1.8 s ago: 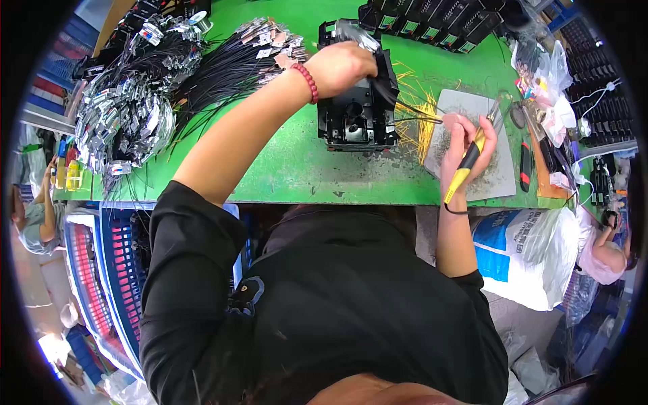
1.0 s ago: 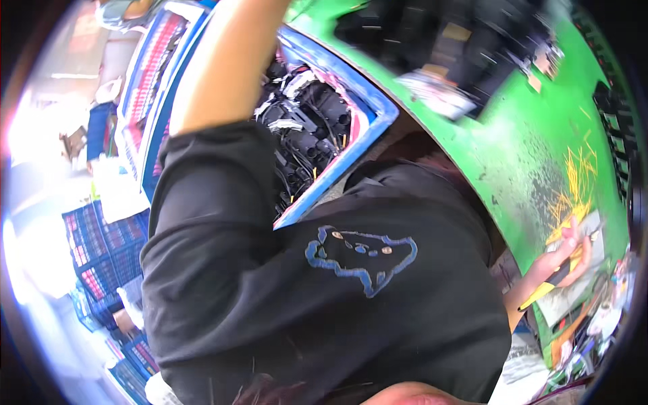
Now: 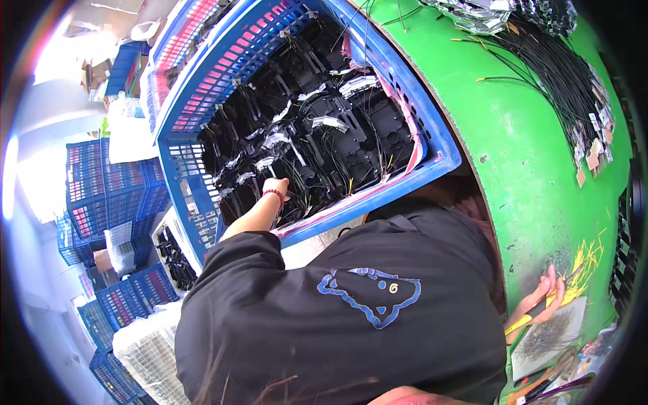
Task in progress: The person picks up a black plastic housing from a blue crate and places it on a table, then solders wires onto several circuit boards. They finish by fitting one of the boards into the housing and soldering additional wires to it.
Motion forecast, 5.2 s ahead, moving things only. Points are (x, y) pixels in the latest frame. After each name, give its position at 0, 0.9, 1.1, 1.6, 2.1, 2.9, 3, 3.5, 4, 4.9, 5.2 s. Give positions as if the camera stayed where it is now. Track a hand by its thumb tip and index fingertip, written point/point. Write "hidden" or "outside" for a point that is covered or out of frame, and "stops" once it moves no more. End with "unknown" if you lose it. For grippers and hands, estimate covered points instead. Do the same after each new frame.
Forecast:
yellow and black soldering iron: (534, 312) (533, 309) (536, 307) (552, 315) (547, 304) (519, 373) (512, 377) (496, 388) (498, 386) (525, 334) (523, 332)
small circuit board with black cable: hidden hidden hidden (550, 285) (542, 270) (546, 269) stops
short yellow wire: hidden hidden hidden hidden hidden hidden hidden (571, 293) (562, 265) (542, 265) hidden
left hand: (287, 176)/(284, 182) (569, 162)/(578, 163) (581, 172)/(588, 171) (540, 233)/(546, 230) (509, 226)/(529, 218) (551, 285)/(555, 289) (550, 287)/(554, 289) (569, 289)/(572, 289) (561, 263)/(564, 262) (538, 256)/(541, 259) (537, 258)/(539, 260)
right hand: (550, 281)/(560, 277) (540, 283)/(550, 281) (542, 284)/(551, 281) (556, 286)/(566, 290) (552, 274)/(565, 275) (522, 383)/(532, 361) (515, 384)/(525, 366) (503, 379)/(509, 377) (508, 376)/(513, 374) (530, 323)/(533, 316) (527, 318)/(531, 313)

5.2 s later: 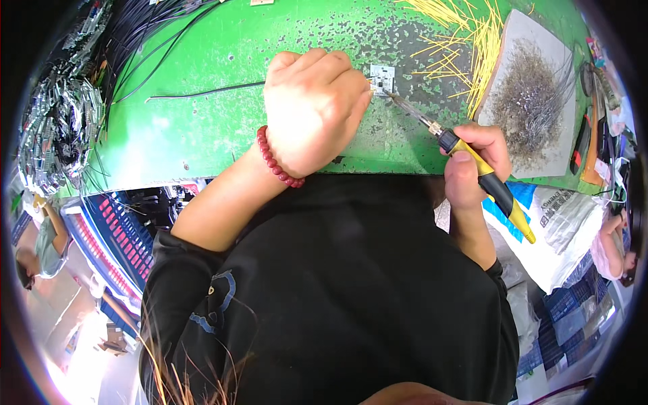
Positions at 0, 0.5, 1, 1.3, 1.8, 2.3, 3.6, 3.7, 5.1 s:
yellow and black soldering iron: (474, 167) (469, 165) (474, 166) (524, 181) (540, 189) (529, 167) (473, 163) (473, 162) (444, 134)
short yellow wire: hidden hidden hidden hidden hidden (460, 71) (368, 80) (368, 80) (348, 95)
left hand: (360, 91)/(357, 93) (360, 88)/(354, 92) (360, 86)/(354, 91) (374, 96)/(379, 91) (457, 81)/(455, 80) (433, 83)/(434, 77) (355, 91)/(355, 90) (355, 89)/(356, 89) (224, 70)/(217, 70)
right hand: (453, 149)/(458, 133) (447, 148)/(453, 128) (455, 153)/(463, 131) (524, 173)/(527, 150) (542, 183)/(546, 163) (532, 160)/(535, 137) (454, 149)/(456, 129) (455, 150)/(457, 129) (405, 93)/(407, 72)

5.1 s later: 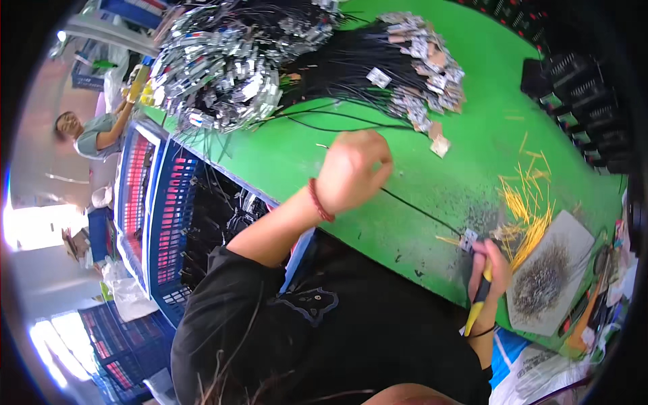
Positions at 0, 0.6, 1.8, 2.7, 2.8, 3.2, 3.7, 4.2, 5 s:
yellow and black soldering iron: (484, 283) (493, 272) (492, 274) (529, 308) (560, 332) (578, 334) (576, 266) (513, 250) (482, 269)
silver metal plate with black wires: hidden hidden (230, 95) (374, 140) (396, 148) (459, 169) (452, 172) (437, 121) (352, 144)
left hand: (392, 177)/(390, 175) (250, 107)/(246, 104) (214, 92)/(220, 97) (342, 176)/(373, 159) (401, 189)/(420, 179) (490, 186)/(506, 194) (485, 171)/(520, 142) (440, 100)/(452, 75) (457, 231)/(462, 224)
right hand: (474, 250)/(482, 239) (485, 251)/(493, 237) (484, 251)/(491, 240) (529, 278)/(544, 260) (562, 306)/(581, 286) (576, 296)/(600, 294) (547, 223)/(564, 213) (501, 236)/(502, 223) (469, 247)/(480, 235)

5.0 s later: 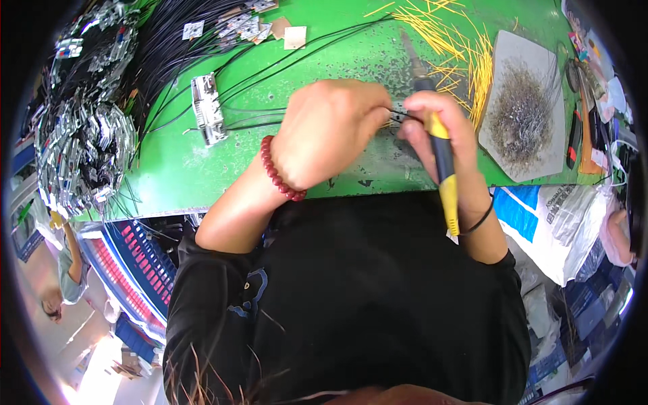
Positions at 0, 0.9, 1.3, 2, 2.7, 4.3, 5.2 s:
yellow and black soldering iron: (438, 142) (469, 151) (467, 154) (550, 213) (549, 219) (488, 171) (484, 167)
left hand: (377, 115)/(379, 104) (402, 125)/(400, 121) (399, 127)/(399, 123) (384, 116)/(389, 113) (382, 112)/(384, 109) (393, 113)/(393, 110) (392, 111)/(391, 110)
right hand: (407, 124)/(410, 105) (427, 126)/(453, 110) (425, 133)/(449, 117) (555, 196)/(551, 179) (546, 197)/(549, 193) (472, 158)/(475, 145) (465, 155)/(472, 142)

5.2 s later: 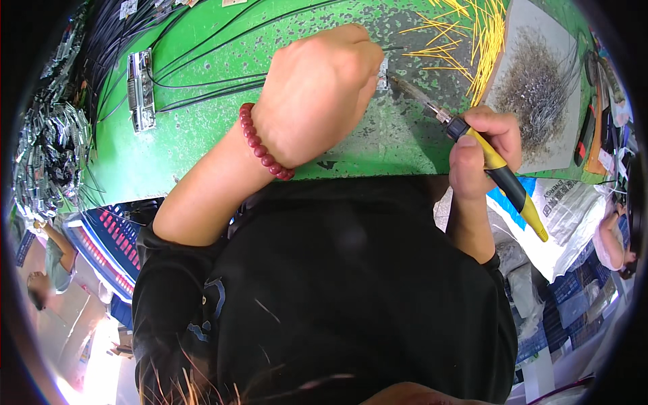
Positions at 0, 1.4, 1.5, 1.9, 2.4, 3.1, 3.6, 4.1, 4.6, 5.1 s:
yellow and black soldering iron: (484, 155) (477, 114) (487, 114) (490, 133) (490, 123) (499, 153) (484, 156) stops
left hand: (363, 73)/(361, 72) (394, 76)/(390, 65) (393, 77)/(386, 69) (381, 83)/(382, 79) (379, 87)/(387, 89) (368, 70)/(364, 70) (362, 68)/(362, 69) (365, 67)/(362, 69) (367, 65)/(362, 68) (371, 64)/(362, 66)
right hand: (460, 137)/(471, 120) (418, 68)/(450, 37) (428, 75)/(467, 45) (430, 96)/(472, 67) (425, 92)/(463, 52) (494, 137)/(478, 84) (459, 141)/(467, 121) (457, 139)/(468, 119) (460, 138)/(470, 119) (452, 136)/(464, 117)

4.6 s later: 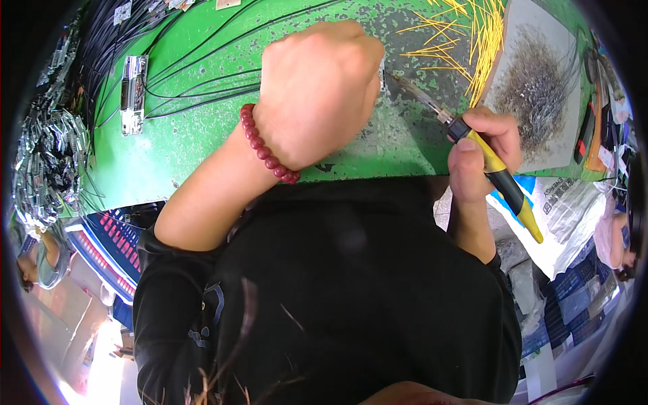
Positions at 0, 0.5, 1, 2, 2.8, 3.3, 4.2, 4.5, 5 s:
yellow and black soldering iron: (484, 155) (479, 155) (486, 157) (486, 154) (467, 117) (473, 131) (460, 107) (468, 99) (402, 95)
small circuit board with black cable: (382, 75) (382, 75) (382, 75) (382, 75) (382, 75) (382, 75) (382, 75) (382, 75) (368, 80)
left hand: (363, 66)/(357, 70) (367, 66)/(357, 68) (366, 65)/(357, 69) (343, 14)/outside (362, 81)/(355, 67) (371, 85)/(357, 79) (361, 99)/(352, 89) (350, 99)/(342, 92) (352, 96)/(346, 91)
right hand: (458, 140)/(469, 120) (450, 137)/(462, 118) (469, 142)/(476, 118) (468, 136)/(483, 105) (402, 68)/(436, 41) (409, 88)/(447, 65) (384, 92)/(407, 50) (413, 78)/(413, 47) (382, 92)/(365, 68)

